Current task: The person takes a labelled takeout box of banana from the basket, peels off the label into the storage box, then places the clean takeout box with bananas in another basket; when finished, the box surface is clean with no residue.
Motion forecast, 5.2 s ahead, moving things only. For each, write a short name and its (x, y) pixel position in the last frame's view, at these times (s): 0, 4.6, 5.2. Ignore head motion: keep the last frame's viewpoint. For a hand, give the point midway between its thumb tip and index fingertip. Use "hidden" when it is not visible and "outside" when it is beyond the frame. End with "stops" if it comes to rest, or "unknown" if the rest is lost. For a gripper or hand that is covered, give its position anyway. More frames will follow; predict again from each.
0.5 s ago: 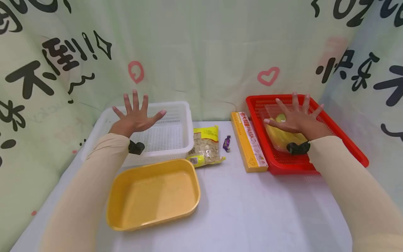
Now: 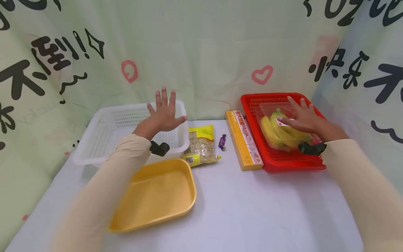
clear plastic box of bananas: (283, 128) (285, 118) (274, 130)
left hand: (184, 105) (237, 119) (236, 113)
right hand: (286, 110) (310, 106) (295, 109)

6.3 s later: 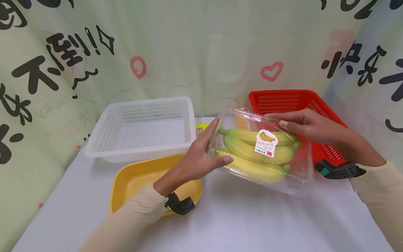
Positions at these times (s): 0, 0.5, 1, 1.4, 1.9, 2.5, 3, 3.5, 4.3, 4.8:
clear plastic box of bananas: (259, 152) (250, 172) (250, 187) (251, 195) (241, 198) (240, 199) (241, 198) (240, 193) stops
white banana label sticker: (266, 143) (266, 143) (266, 143) (266, 143) (266, 143) (266, 143) (266, 143) (266, 143) (246, 189) (246, 189)
left hand: (230, 134) (221, 161) (222, 185) (219, 194) (212, 197) (213, 198) (215, 196) (215, 193) stops
right hand: (277, 124) (266, 142) (261, 156) (257, 164) (248, 166) (247, 169) (248, 162) (247, 176) (244, 177) (244, 179)

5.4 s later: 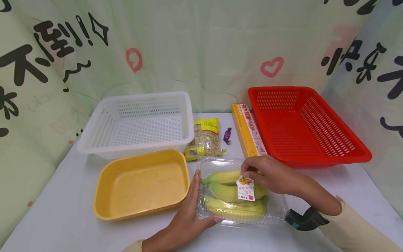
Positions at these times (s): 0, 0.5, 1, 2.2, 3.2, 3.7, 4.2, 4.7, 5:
white banana label sticker: (246, 188) (246, 190) (247, 190) (256, 190) (255, 182) (250, 179) (233, 172) (213, 182) (201, 185)
right hand: (247, 177) (244, 183) (246, 181) (258, 175) (256, 173) (250, 168) (238, 166) (219, 174) (207, 178)

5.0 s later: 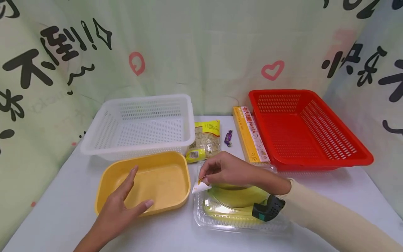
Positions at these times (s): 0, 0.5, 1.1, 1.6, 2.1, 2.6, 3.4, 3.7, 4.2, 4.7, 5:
white banana label sticker: (201, 187) (188, 184) (178, 176) (175, 175) (174, 175) (173, 173) (177, 184) stops
left hand: (152, 181) (130, 183) (118, 186) (122, 193) (124, 192) (124, 192) (124, 191) (124, 190) (124, 187) (150, 184) (160, 183)
right hand: (208, 179) (196, 177) (187, 171) (184, 170) (183, 171) (182, 170) (182, 167) (188, 166) (201, 163) (212, 167) (224, 166)

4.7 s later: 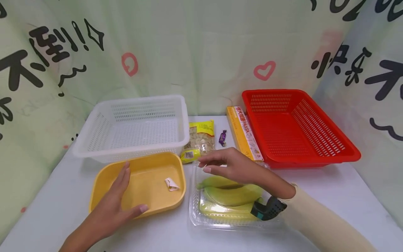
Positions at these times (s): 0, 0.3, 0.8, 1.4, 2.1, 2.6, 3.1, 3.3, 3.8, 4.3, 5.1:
clear plastic box of bananas: (234, 195) (234, 195) (234, 195) (234, 195) (236, 194) (235, 193) (232, 193) (233, 192) (227, 185) (221, 169) (198, 138)
left hand: (145, 185) (155, 184) (176, 187) (206, 199) (209, 196) (210, 195) (206, 197) (206, 197) (200, 189) (192, 173) (172, 139)
right hand: (207, 166) (218, 166) (238, 170) (254, 175) (274, 189) (272, 192) (271, 191) (272, 191) (267, 182) (261, 168) (238, 136)

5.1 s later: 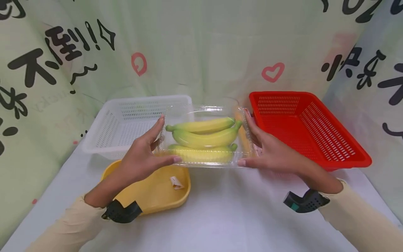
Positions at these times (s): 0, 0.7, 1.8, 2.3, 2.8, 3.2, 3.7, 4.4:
clear plastic box of bananas: (204, 138) (183, 122) (156, 120) (154, 124) (153, 125) (153, 126) (153, 127) hidden
left hand: (178, 139) (159, 120) (137, 117) (136, 121) (137, 123) (137, 127) (137, 129) unknown
right hand: (244, 137) (221, 118) (189, 114) (186, 120) (185, 122) stops

